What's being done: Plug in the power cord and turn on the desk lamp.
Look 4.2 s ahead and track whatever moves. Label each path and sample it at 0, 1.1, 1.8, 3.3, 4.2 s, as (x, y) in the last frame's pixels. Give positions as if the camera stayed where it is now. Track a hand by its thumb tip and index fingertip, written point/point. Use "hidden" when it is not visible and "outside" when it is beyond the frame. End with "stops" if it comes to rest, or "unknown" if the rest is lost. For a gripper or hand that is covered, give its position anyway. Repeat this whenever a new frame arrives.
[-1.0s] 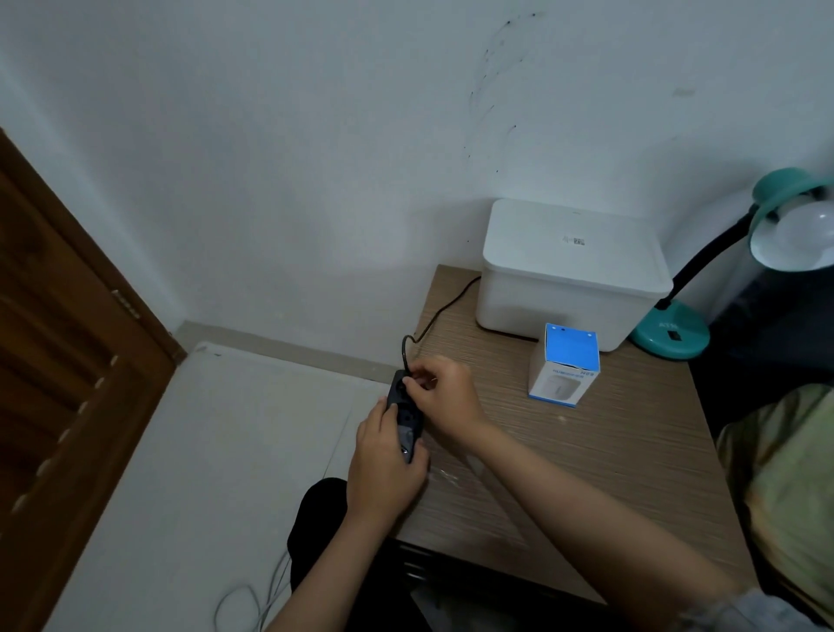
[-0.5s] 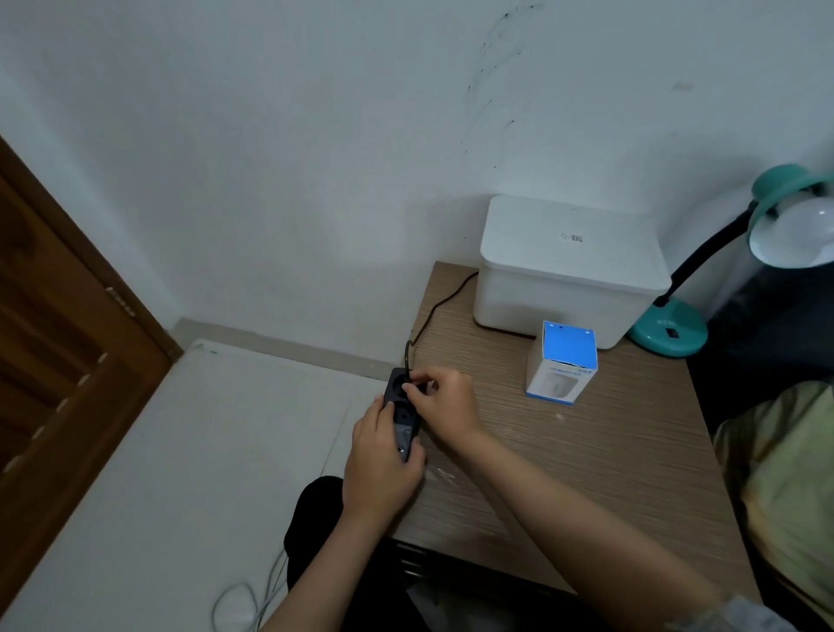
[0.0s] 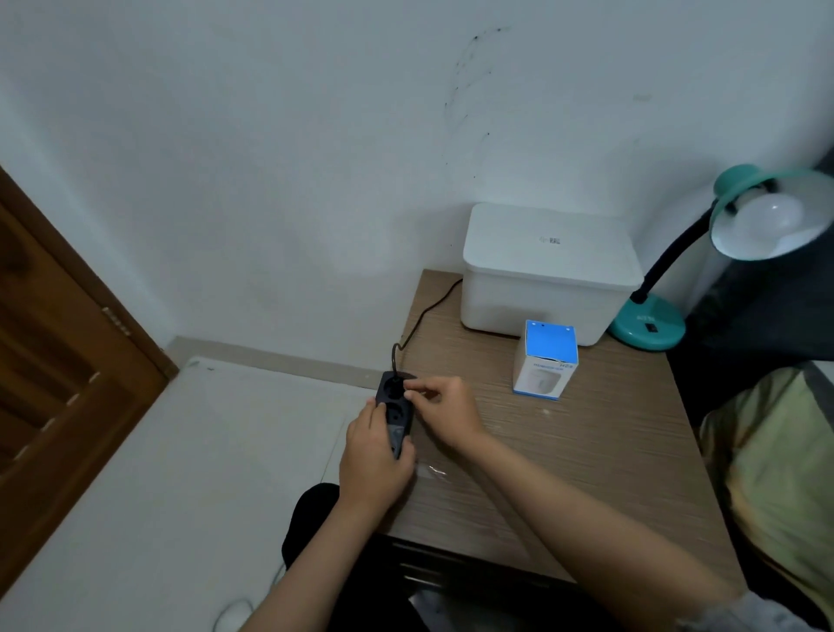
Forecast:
left hand: (408, 440)/(384, 405) (649, 384)/(630, 347) (648, 377)/(626, 332) stops
right hand: (407, 392)/(404, 382) (653, 353)/(665, 329) (650, 346)/(656, 326) stops

